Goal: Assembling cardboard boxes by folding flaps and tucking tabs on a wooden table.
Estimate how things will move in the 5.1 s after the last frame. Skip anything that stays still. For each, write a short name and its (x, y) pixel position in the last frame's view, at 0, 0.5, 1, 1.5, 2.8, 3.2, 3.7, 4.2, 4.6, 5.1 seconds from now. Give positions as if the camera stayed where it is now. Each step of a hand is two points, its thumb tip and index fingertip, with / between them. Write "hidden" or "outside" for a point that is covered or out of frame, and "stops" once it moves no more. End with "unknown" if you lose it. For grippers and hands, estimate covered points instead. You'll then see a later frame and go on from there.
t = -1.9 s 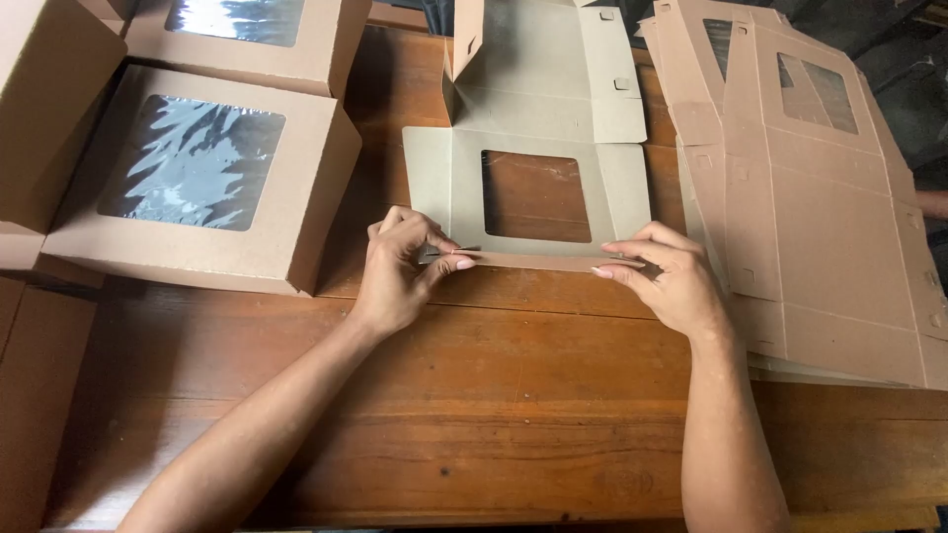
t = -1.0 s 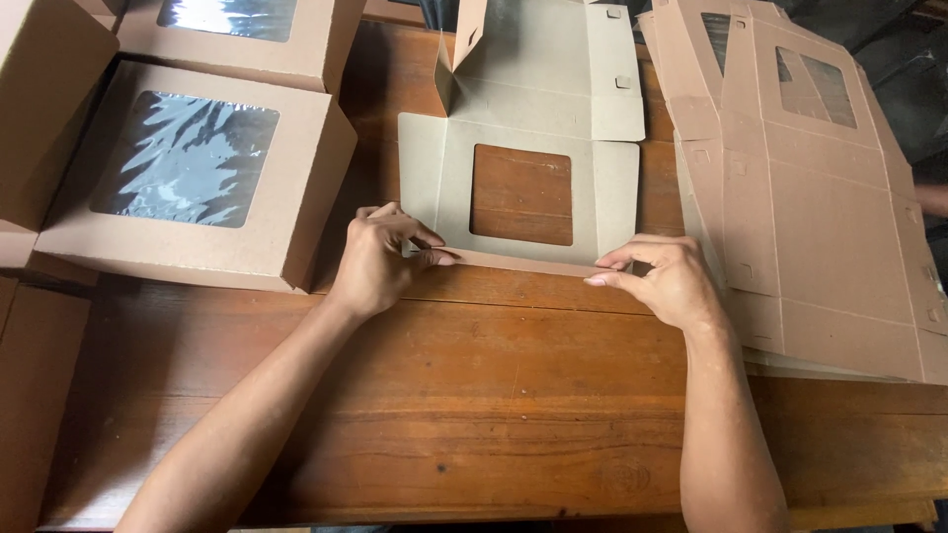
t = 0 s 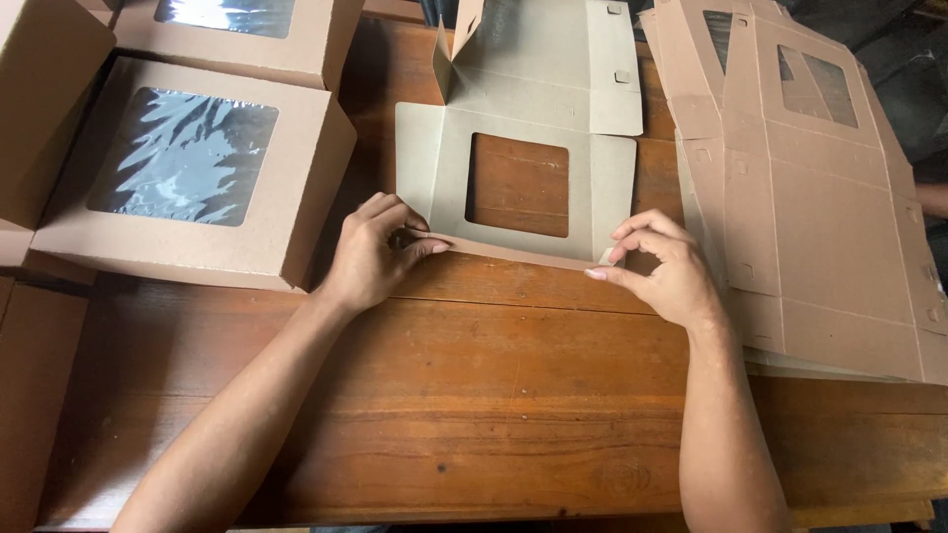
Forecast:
cardboard box blank with clear window: (520, 107) (521, 102) (512, 107) (511, 103) (510, 105) (512, 105) (513, 106) (521, 98) (542, 112) (527, 154)
left hand: (445, 246)/(423, 235) (437, 229)/(419, 229) (430, 229)/(424, 215) (455, 259)/(456, 258) (456, 288)/(454, 263) (440, 273)/(440, 259) (431, 268)/(422, 254) (440, 250)/(442, 246) (434, 255)/(433, 261) (373, 302)/(382, 311)
right hand: (593, 276)/(612, 259) (603, 243)/(622, 239) (586, 251)/(579, 239) (563, 273)/(534, 271) (562, 297)/(555, 281) (581, 297)/(574, 280) (585, 282)/(586, 250) (590, 277)/(600, 269) (718, 193)/(663, 190) (678, 196)/(621, 192)

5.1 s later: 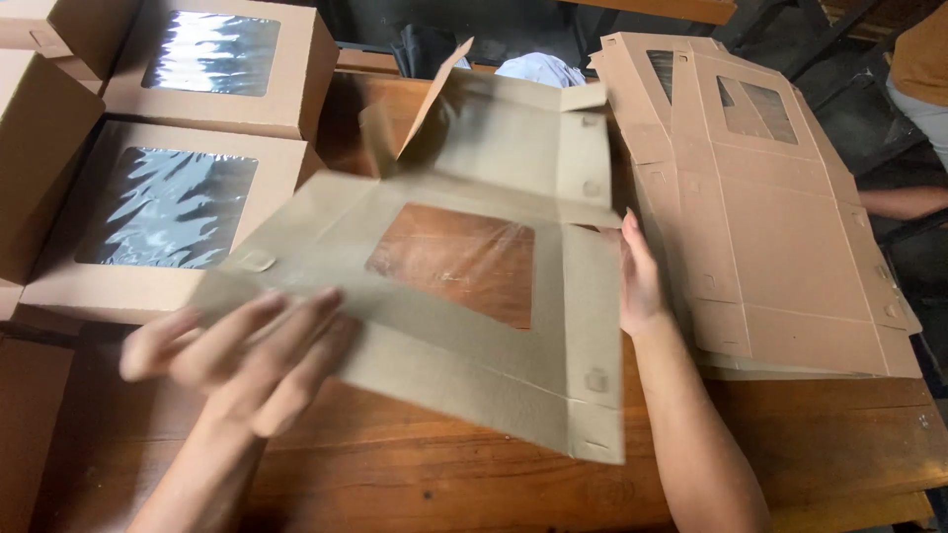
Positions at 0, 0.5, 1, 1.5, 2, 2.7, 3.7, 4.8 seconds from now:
cardboard box blank with clear window: (481, 185) (415, 266) (505, 201) (589, 225) (568, 230) (581, 239) (578, 241) (568, 246)
left hand: (340, 325)/(349, 332) (111, 371)/(122, 365) (197, 258)/(208, 268) (381, 269)/(407, 246) (365, 246)/(339, 220) (423, 336)/(425, 286) (403, 292)/(399, 279) (391, 255)/(374, 246)
right hand: (628, 214)/(579, 214) (552, 252)/(544, 252) (670, 235)/(671, 216) (703, 258)/(767, 200) (655, 284)/(693, 267) (635, 275)/(678, 350) (509, 350)/(506, 304) (522, 303)/(518, 296)

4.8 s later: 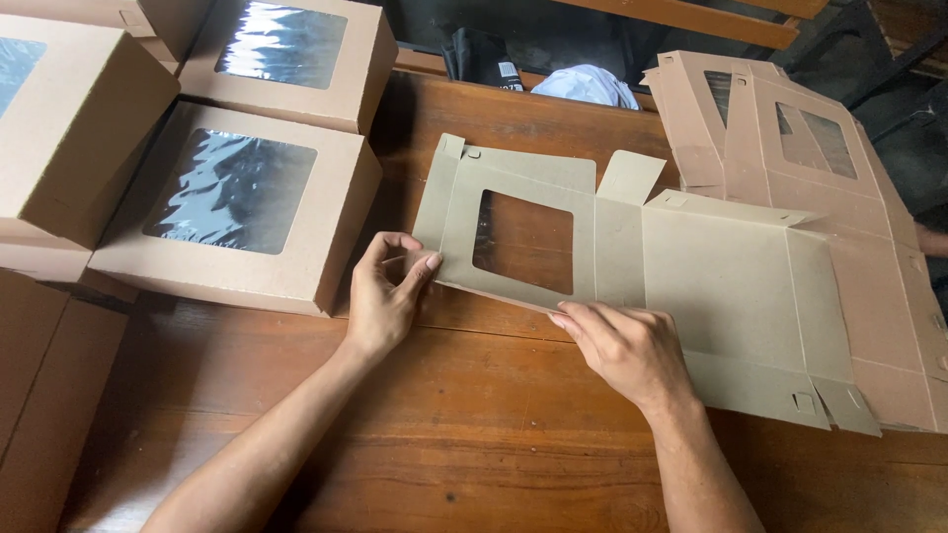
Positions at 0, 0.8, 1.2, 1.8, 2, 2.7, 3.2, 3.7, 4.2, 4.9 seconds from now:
cardboard box blank with clear window: (618, 266) (618, 263) (622, 264) (613, 267) (611, 264) (603, 278) (598, 274) (596, 271) (604, 267) (606, 265)
left hand: (437, 258)/(421, 247) (424, 255)/(402, 232) (423, 246)/(418, 282) (409, 240)/(415, 283) (405, 234)/(410, 278) (410, 238)/(412, 276) (410, 236)/(407, 272) (385, 227)/(398, 267) (391, 235)/(382, 220) (400, 251)/(386, 222)
right hand: (564, 318)/(561, 311) (560, 315)/(559, 309) (563, 313)/(558, 305) (546, 337)/(543, 319) (549, 346)/(543, 317) (553, 332)/(538, 323) (543, 323)/(536, 311) (556, 316)/(553, 312) (568, 301)/(567, 294) (566, 298)/(567, 282)

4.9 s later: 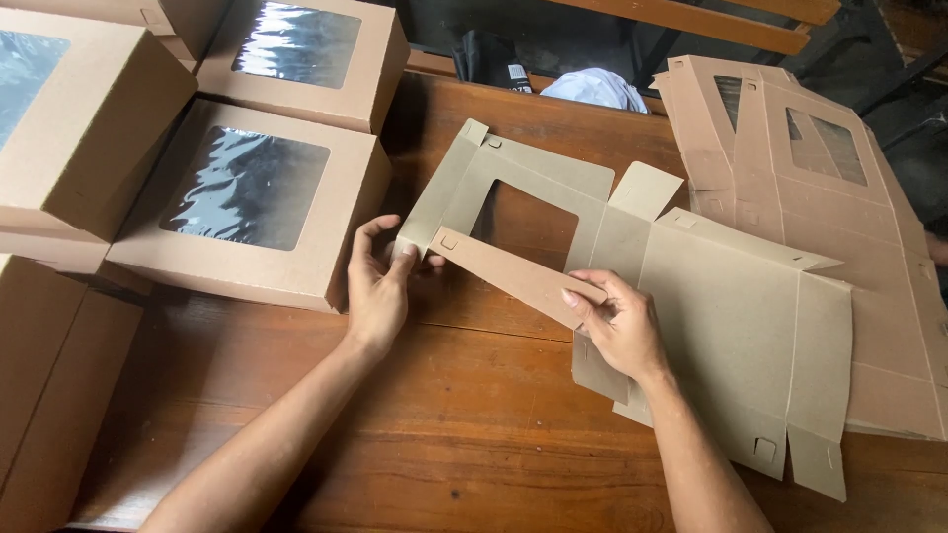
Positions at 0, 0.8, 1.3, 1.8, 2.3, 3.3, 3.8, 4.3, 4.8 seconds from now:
cardboard box blank with clear window: (613, 266) (590, 277) (591, 279) (592, 281) (596, 285) (602, 289) (571, 275) (564, 270) (546, 263)
left hand: (409, 248)/(396, 220) (470, 266)/(480, 281) (473, 270)/(484, 285) (496, 307)/(496, 339) (472, 278)/(473, 340) (456, 261)/(459, 319) (425, 240)/(438, 292) (468, 270)/(465, 296) (479, 277)/(467, 300)
right hand: (573, 299)/(574, 283) (531, 319)/(530, 290) (524, 326)/(517, 304) (520, 321)/(511, 289) (519, 324)/(516, 288) (523, 325)/(516, 291) (486, 380)/(519, 296) (487, 414)/(509, 305) (515, 351)/(504, 330)

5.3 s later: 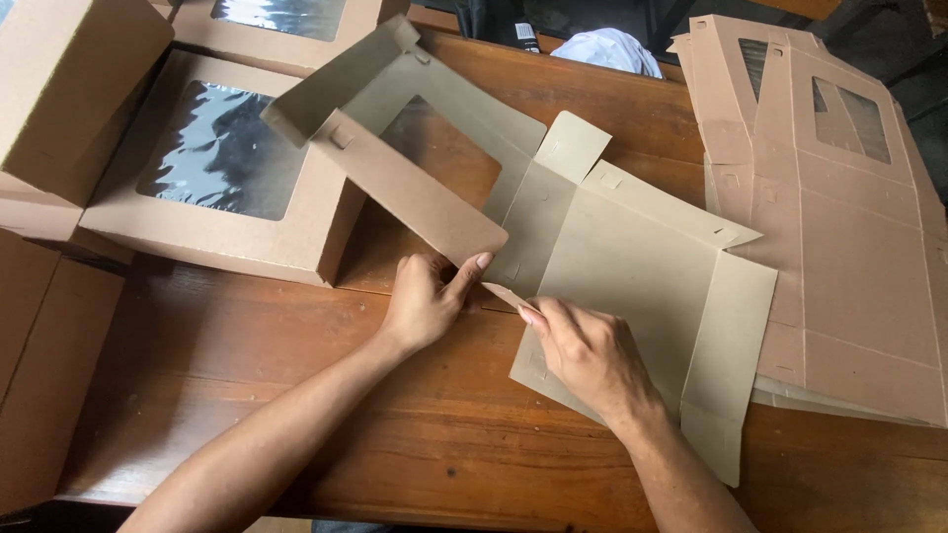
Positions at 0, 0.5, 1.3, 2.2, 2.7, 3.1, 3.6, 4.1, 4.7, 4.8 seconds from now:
cardboard box blank with clear window: (530, 230) (528, 213) (532, 208) (506, 197) (504, 186) (488, 171) (480, 175) (478, 172) stops
left hand: (486, 256)/(476, 299) (488, 249)/(479, 284) (499, 281)/(478, 274) (485, 251)/(471, 287) (487, 244)/(468, 278) (460, 231)/(447, 252) (441, 226)/(443, 245) (451, 228)/(443, 251) (458, 248)/(449, 263) (460, 252)/(449, 266)
right hand: (532, 317)/(529, 311) (532, 285)/(546, 256) (472, 349)/(508, 269) (577, 365)/(598, 386) (533, 412)/(533, 320) (492, 381)/(497, 293) (460, 384)/(483, 298) (465, 373)/(484, 293) (477, 368)/(491, 292) (475, 371)/(490, 291)

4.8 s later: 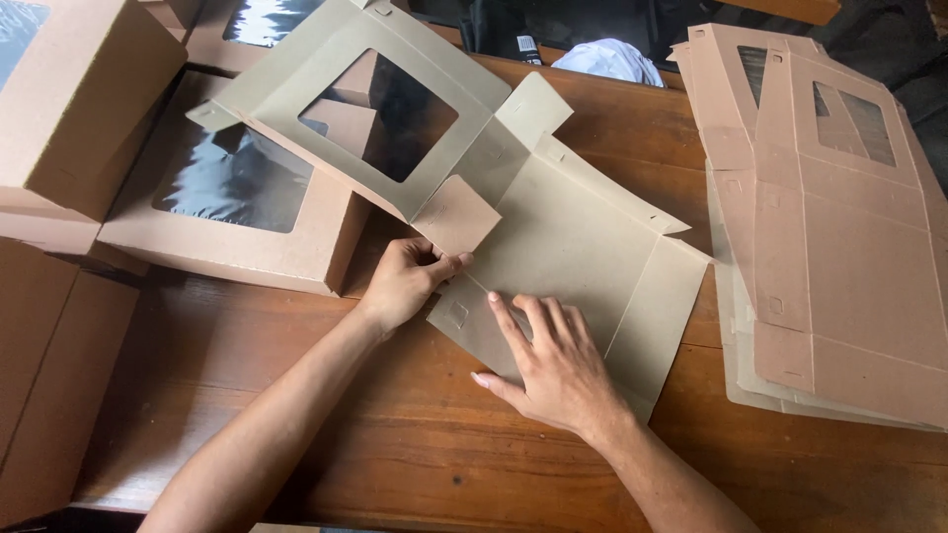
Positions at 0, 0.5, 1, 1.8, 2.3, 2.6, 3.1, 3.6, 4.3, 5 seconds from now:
left hand: (464, 261)/(453, 275) (463, 263)/(443, 292) (462, 232)/(409, 278) (437, 218)/(400, 266) (429, 213)/(414, 276) (462, 242)/(450, 275) (466, 237)/(456, 274) (451, 221)/(448, 258) (452, 216)/(437, 207) (473, 218)/(399, 201)
right hand: (479, 379)/(494, 299) (483, 376)/(488, 305) (496, 369)/(494, 305) (502, 366)/(504, 309) (542, 368)/(524, 330) (570, 336)/(541, 314) (585, 325)/(558, 314) (568, 337)/(546, 327) (501, 430)/(472, 370) (491, 436)/(468, 379)

